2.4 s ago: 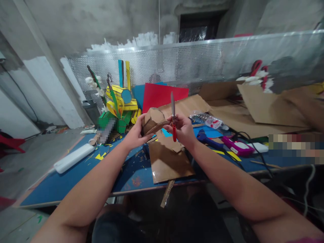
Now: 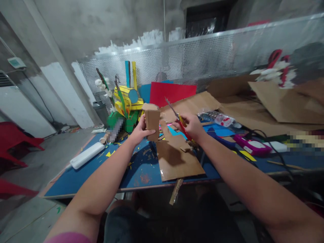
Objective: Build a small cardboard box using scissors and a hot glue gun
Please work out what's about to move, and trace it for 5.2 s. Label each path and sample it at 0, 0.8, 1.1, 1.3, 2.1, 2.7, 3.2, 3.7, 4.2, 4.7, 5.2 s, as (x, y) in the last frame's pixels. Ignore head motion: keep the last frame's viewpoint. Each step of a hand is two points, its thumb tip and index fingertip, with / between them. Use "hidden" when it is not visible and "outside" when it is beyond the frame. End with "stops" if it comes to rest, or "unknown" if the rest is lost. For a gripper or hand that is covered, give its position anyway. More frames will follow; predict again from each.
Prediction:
small brown cardboard box: (152, 122) (149, 118) (151, 122) (154, 126) (154, 122) (159, 127) (155, 123) (139, 115) (133, 114) (142, 117) (143, 120)
red and yellow scissors: (178, 119) (176, 123) (171, 126) (172, 126) (172, 131) (172, 137) (172, 137) (173, 121) (167, 127) (167, 127) (173, 120)
left hand: (157, 132)/(151, 114) (151, 118)/(153, 117) (152, 118)/(155, 122) unknown
right hand: (169, 125)/(177, 125) (167, 130)/(171, 128) (163, 136)/(166, 130) (163, 137)/(167, 129) (172, 136)/(174, 133) (168, 142)/(173, 140) (172, 143)/(172, 138) (168, 124)/(172, 126) (165, 134)/(168, 130) (164, 134)/(173, 132) (170, 123)/(170, 128)

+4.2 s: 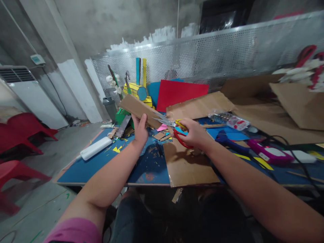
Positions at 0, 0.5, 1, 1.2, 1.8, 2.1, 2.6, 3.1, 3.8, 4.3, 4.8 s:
small brown cardboard box: (141, 111) (150, 114) (151, 117) (163, 124) (168, 129) (171, 132) (170, 122) (167, 117) (142, 108) (143, 108) (145, 108)
red and yellow scissors: (175, 126) (175, 126) (182, 119) (181, 122) (182, 128) (187, 130) (187, 128) (182, 127) (176, 127) (175, 128) (177, 129)
left hand: (144, 113)/(138, 106) (155, 117)/(149, 110) (161, 123)/(147, 106) (161, 126)/(161, 114) (159, 132)/(171, 121) (160, 136)/(175, 121) (165, 129)/(159, 113) (172, 123)/(172, 127) (146, 112)/(152, 111) (146, 111)/(151, 111) (149, 113)/(152, 113)
right hand: (173, 134)/(176, 130) (172, 133)/(181, 132) (179, 122)/(178, 127) (178, 122)/(174, 128) (172, 123)/(169, 130) (174, 124)/(168, 131) (176, 120)/(171, 128) unknown

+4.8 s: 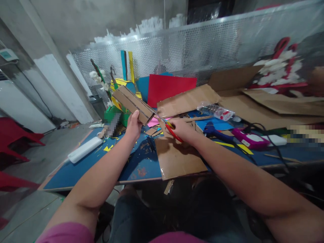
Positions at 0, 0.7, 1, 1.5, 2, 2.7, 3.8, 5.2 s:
small brown cardboard box: (133, 105) (134, 106) (133, 105) (132, 105) (128, 105) (126, 105) (139, 107) (145, 110)
left hand: (137, 109)/(142, 109) (134, 107)/(140, 107) (135, 108)/(141, 107) (131, 105)/(141, 105) (123, 104)/(136, 103) (125, 105)/(134, 103) (142, 111)/(145, 111) (149, 115)/(150, 114)

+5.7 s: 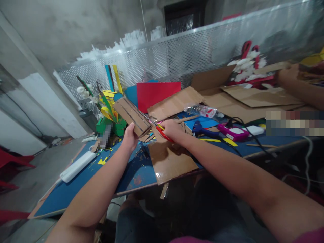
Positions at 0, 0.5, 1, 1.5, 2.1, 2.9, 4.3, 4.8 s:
small brown cardboard box: (133, 117) (132, 118) (137, 119) (136, 119) (134, 119) (140, 121) (145, 122) (145, 122)
left hand: (133, 121)/(139, 119) (136, 123)/(139, 121) (142, 126)/(143, 123) (138, 124)/(140, 120) (139, 125)/(140, 122) (145, 131)/(144, 125) (149, 136)/(148, 128) (149, 134)/(149, 128)

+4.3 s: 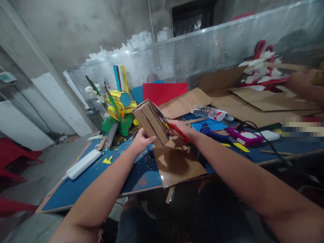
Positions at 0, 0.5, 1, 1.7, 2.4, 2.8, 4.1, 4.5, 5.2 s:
small brown cardboard box: (151, 123) (151, 123) (153, 125) (153, 124) (151, 124) (149, 125) (151, 130) (150, 132) (143, 118)
red and yellow scissors: (170, 124) hidden hidden (169, 127) (167, 122) (171, 117) (163, 125) (161, 128) (164, 129)
left hand: (156, 137)/(154, 129) (156, 136)/(156, 129) (158, 139)/(158, 130) (156, 138)/(157, 129) (152, 139)/(156, 130) (141, 132)/(153, 129) (145, 121)/(159, 127) (146, 122)/(159, 128) (142, 125)/(150, 122)

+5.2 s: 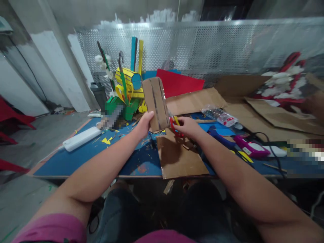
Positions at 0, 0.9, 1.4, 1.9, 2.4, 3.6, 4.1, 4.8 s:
small brown cardboard box: (156, 104) (168, 118) (166, 120) (166, 120) (160, 120) (170, 115) (164, 124) (154, 121)
red and yellow scissors: (173, 122) (176, 137) stops
left hand: (155, 111)/(161, 109) (159, 125)/(163, 109) (159, 125)/(163, 109) (159, 125)/(160, 109) (152, 107)/(160, 111) (169, 122)/(162, 104) (166, 115)/(156, 100) (160, 114)/(147, 96)
right hand: (168, 127)/(172, 126) (167, 133)/(171, 107) (165, 134)/(168, 112) (165, 134)/(167, 114) (162, 137)/(160, 126) (173, 121)/(171, 116) (175, 121)/(172, 114) (166, 116)/(162, 100)

